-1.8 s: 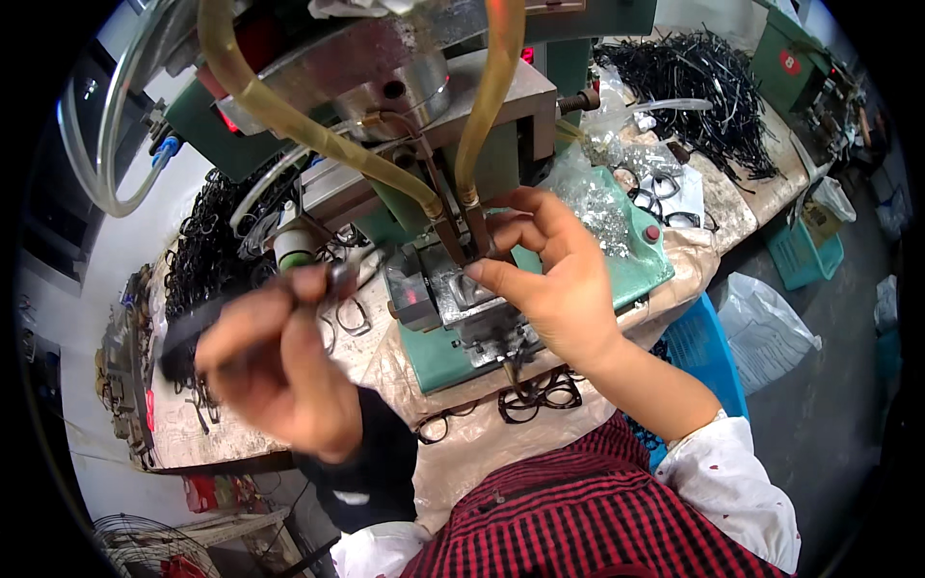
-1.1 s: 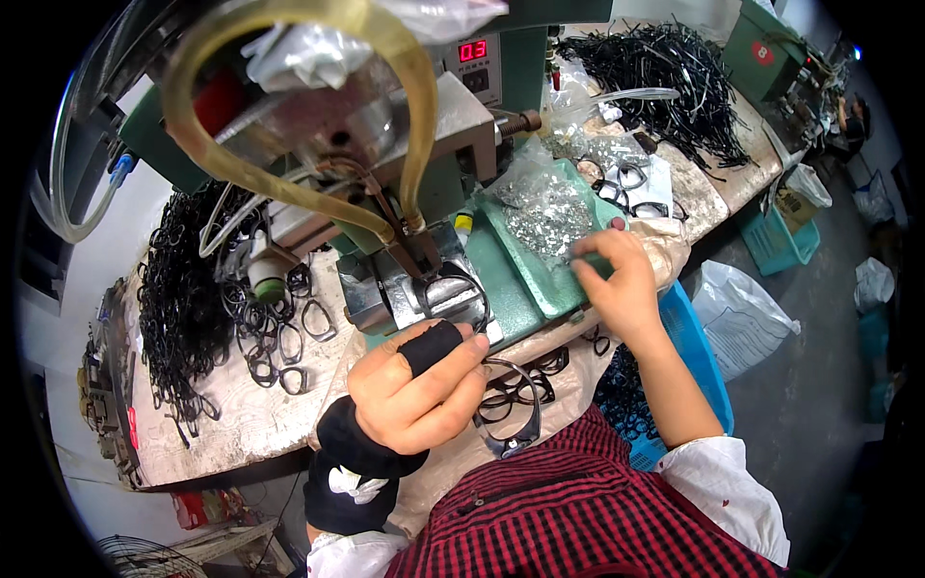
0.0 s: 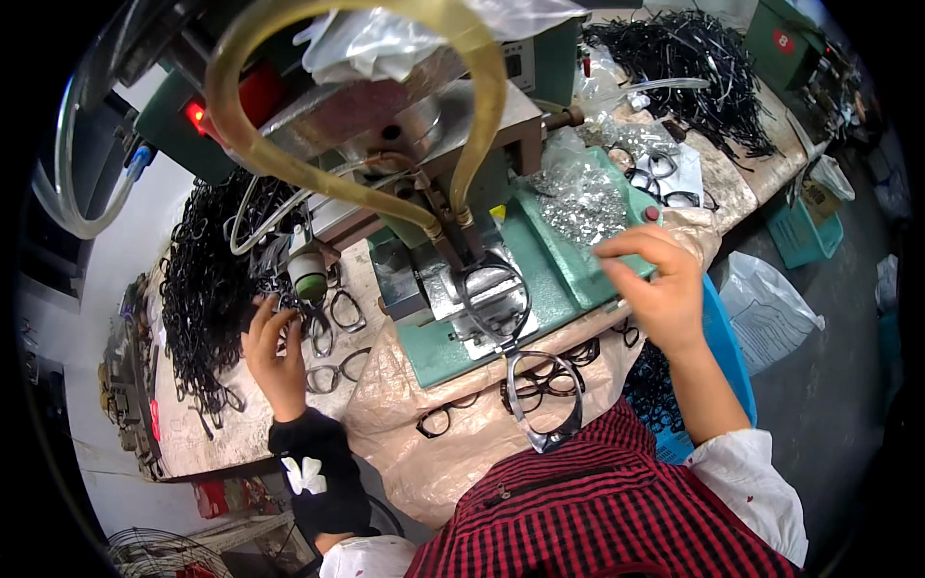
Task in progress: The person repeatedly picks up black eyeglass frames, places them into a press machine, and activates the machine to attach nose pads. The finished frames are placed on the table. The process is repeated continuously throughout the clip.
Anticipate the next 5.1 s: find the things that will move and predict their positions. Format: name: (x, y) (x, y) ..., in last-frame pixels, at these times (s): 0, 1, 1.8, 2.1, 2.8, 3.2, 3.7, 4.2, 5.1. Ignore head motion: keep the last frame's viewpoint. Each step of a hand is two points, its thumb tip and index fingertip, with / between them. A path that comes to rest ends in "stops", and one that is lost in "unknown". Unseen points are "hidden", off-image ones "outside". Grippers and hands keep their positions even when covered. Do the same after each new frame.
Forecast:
black eyeglass frame: (283, 311) (522, 349) (512, 354) (512, 354) (512, 354) hidden hidden hidden hidden
black eyeglass frame: hidden (310, 318) (310, 318) (302, 314) (203, 382) (514, 369) (508, 349) stops
black eyeglass frame: (340, 370) (340, 370) (340, 370) (340, 370) (340, 370) (340, 370) (340, 370) (340, 370) (297, 347)
left hand: (293, 324)/(289, 313) (513, 357)/(519, 364) (275, 318)/(268, 308) (307, 332)/(305, 330) (232, 354)/(224, 288) (488, 348)/(537, 358) (487, 327)/(534, 340) (291, 372)/(283, 386) (280, 355)/(261, 345)
right hand: (611, 266)/(603, 254) (606, 196)/(612, 149) (609, 226)/(606, 217) (631, 252)/(630, 243) (462, 259)/(464, 198) (596, 254)/(577, 232) (615, 253)/(616, 246) (607, 241)/(607, 233) (485, 249)/(490, 191)

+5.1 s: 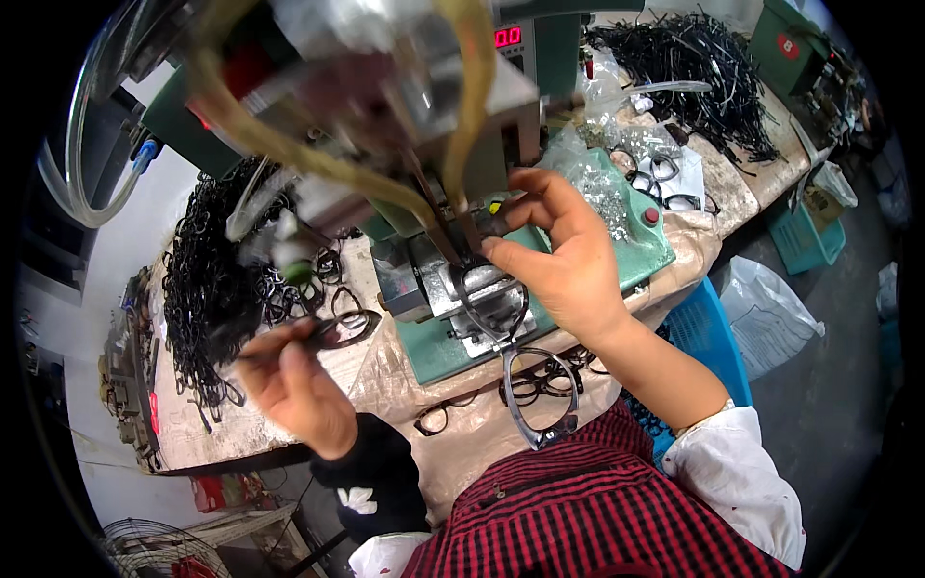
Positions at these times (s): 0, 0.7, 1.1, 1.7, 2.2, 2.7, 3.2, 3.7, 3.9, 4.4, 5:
black eyeglass frame: (301, 338) (273, 317) (265, 274) (330, 362) (510, 348) (505, 344) (505, 344) (505, 344) (505, 344) hidden hidden
black eyeglass frame: hidden hidden hidden hidden hidden hidden (325, 308) (313, 312) (324, 315) (315, 368) (509, 345)
left hand: (284, 345)/(265, 335) (257, 349)/(239, 329) (241, 303)/(217, 269) (351, 381)/(320, 349) (496, 354)/(509, 365) (457, 404)/(459, 391) (331, 299)/(335, 284) (299, 292)/(304, 296) (315, 321)/(312, 317) (341, 363)/(318, 360) (498, 356)/(512, 360)
right hand: (489, 247)/(495, 191) (455, 270)/(476, 184) (472, 255)/(495, 162) (501, 331)/(498, 207) (628, 229)/(622, 212) (607, 255)/(608, 247) (624, 234)/(621, 226) (516, 242)/(508, 193) (496, 243)/(504, 177) (493, 301)/(491, 197) (616, 260)/(621, 253)

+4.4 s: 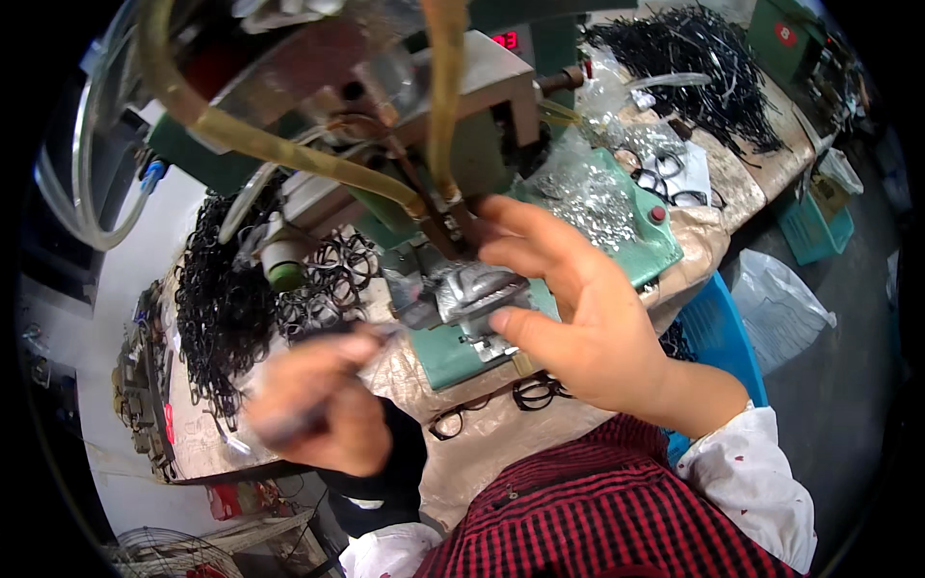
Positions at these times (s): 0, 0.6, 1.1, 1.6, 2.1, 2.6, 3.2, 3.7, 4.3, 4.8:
black eyeglass frame: (330, 379) (520, 350) (521, 349) (521, 349) (521, 349) hidden hidden hidden hidden hidden
black eyeglass frame: hidden hidden hidden (333, 301) (266, 404) (278, 391) (279, 336) (522, 345) (513, 351) (513, 351)
left hand: (355, 374)/(332, 371) (509, 361)/(522, 365) (300, 304)/(283, 289) (344, 287)/(333, 290) (279, 416)/(256, 414) (295, 404)/(255, 385) (301, 361)/(261, 343) (509, 355)/(523, 362) (418, 552)/(429, 511) (358, 326)/(352, 309)
right hand: (501, 308)/(496, 206) (624, 260)/(628, 254) (627, 238)/(628, 229) (616, 254)/(622, 251) (603, 212)/(599, 204) (495, 265)/(487, 227) (501, 295)/(488, 213) (605, 250)/(605, 240) (600, 223)/(596, 209) (620, 255)/(612, 243)

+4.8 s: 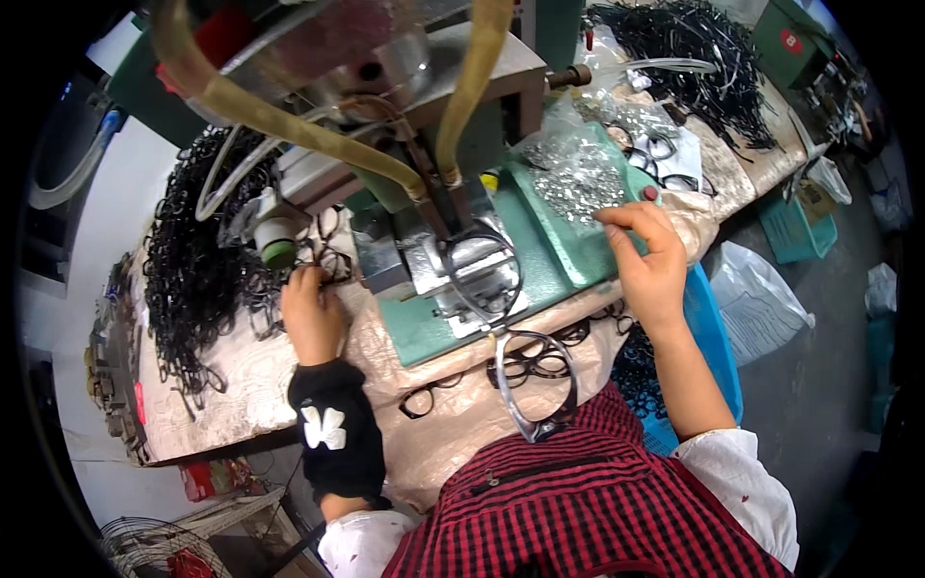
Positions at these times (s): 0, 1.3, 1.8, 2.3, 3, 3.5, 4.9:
black eyeglass frame: (314, 275) (515, 327) (500, 326) (500, 326) (500, 326) hidden hidden
black eyeglass frame: hidden hidden hidden (296, 290) (288, 297) (324, 316) (503, 324)
left hand: (326, 291)/(321, 273) (503, 344)/(510, 348) (459, 385)/(461, 375) (311, 281)/(300, 272) (272, 299)/(264, 291) (354, 365)/(330, 354) (274, 296)/(260, 292)
right hand: (613, 232)/(605, 218) (637, 177)/(647, 141) (618, 227)/(623, 219) (601, 214)/(602, 201) (485, 216)/(490, 167) (503, 284)/(481, 170) (611, 214)/(613, 205)

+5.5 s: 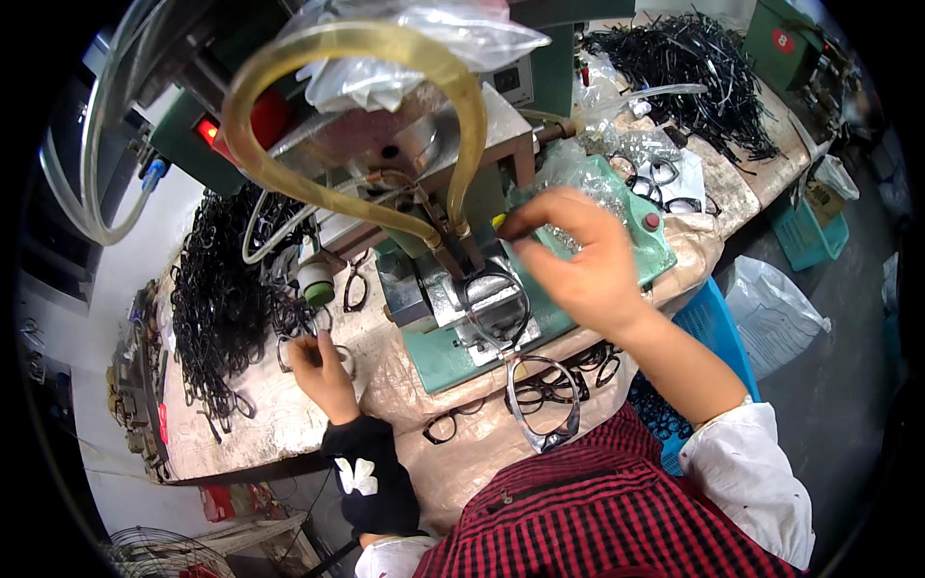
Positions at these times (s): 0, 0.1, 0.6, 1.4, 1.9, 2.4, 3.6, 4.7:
black eyeglass frame: (314, 351) (321, 356) (283, 340) (514, 354) (510, 351) (510, 351) hidden hidden
black eyeglass frame: (357, 272) (357, 272) (357, 272) (357, 272) (349, 284) (351, 320) (513, 353) (517, 352)
left hand: (321, 335)/(318, 345) (320, 342)/(313, 341) (270, 353)/(228, 332) (508, 401)/(516, 393) (347, 282)/(340, 280) (344, 305)/(349, 300) (493, 332)/(533, 339) (331, 331)/(328, 319)
right hand: (527, 248)/(516, 230) (491, 254)/(487, 214) (488, 306)/(495, 210) (605, 254)/(608, 252) (597, 253)/(595, 244) (516, 253)/(512, 203) (606, 262)/(609, 252) (598, 274)/(592, 261)

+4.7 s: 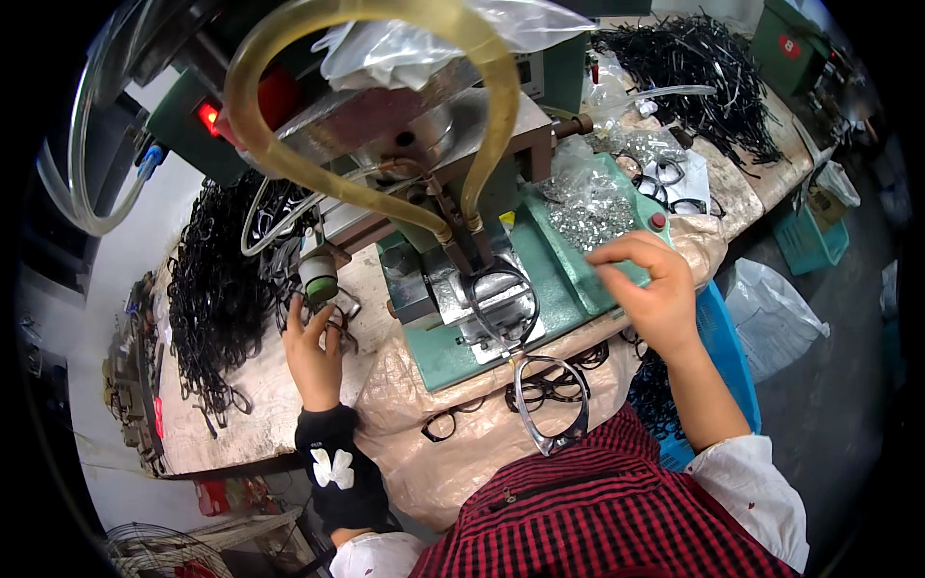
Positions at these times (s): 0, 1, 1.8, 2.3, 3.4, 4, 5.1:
black eyeglass frame: (321, 315) (521, 362) (515, 353) (515, 353) hidden hidden hidden
black eyeglass frame: hidden hidden hidden (288, 325) (268, 317) (514, 352) (522, 351)
left hand: (328, 326)/(325, 314) (513, 374)/(505, 383) (471, 406)/(478, 405) (296, 325)/(283, 334) (250, 344)/(237, 321) (510, 363)/(521, 368) (304, 295)/(298, 294)
right hand: (603, 273)/(597, 259) (597, 252)/(577, 223) (616, 251)/(620, 242) (605, 247)/(607, 235) (498, 298)/(500, 203) (632, 263)/(632, 251) (638, 245)/(636, 235)

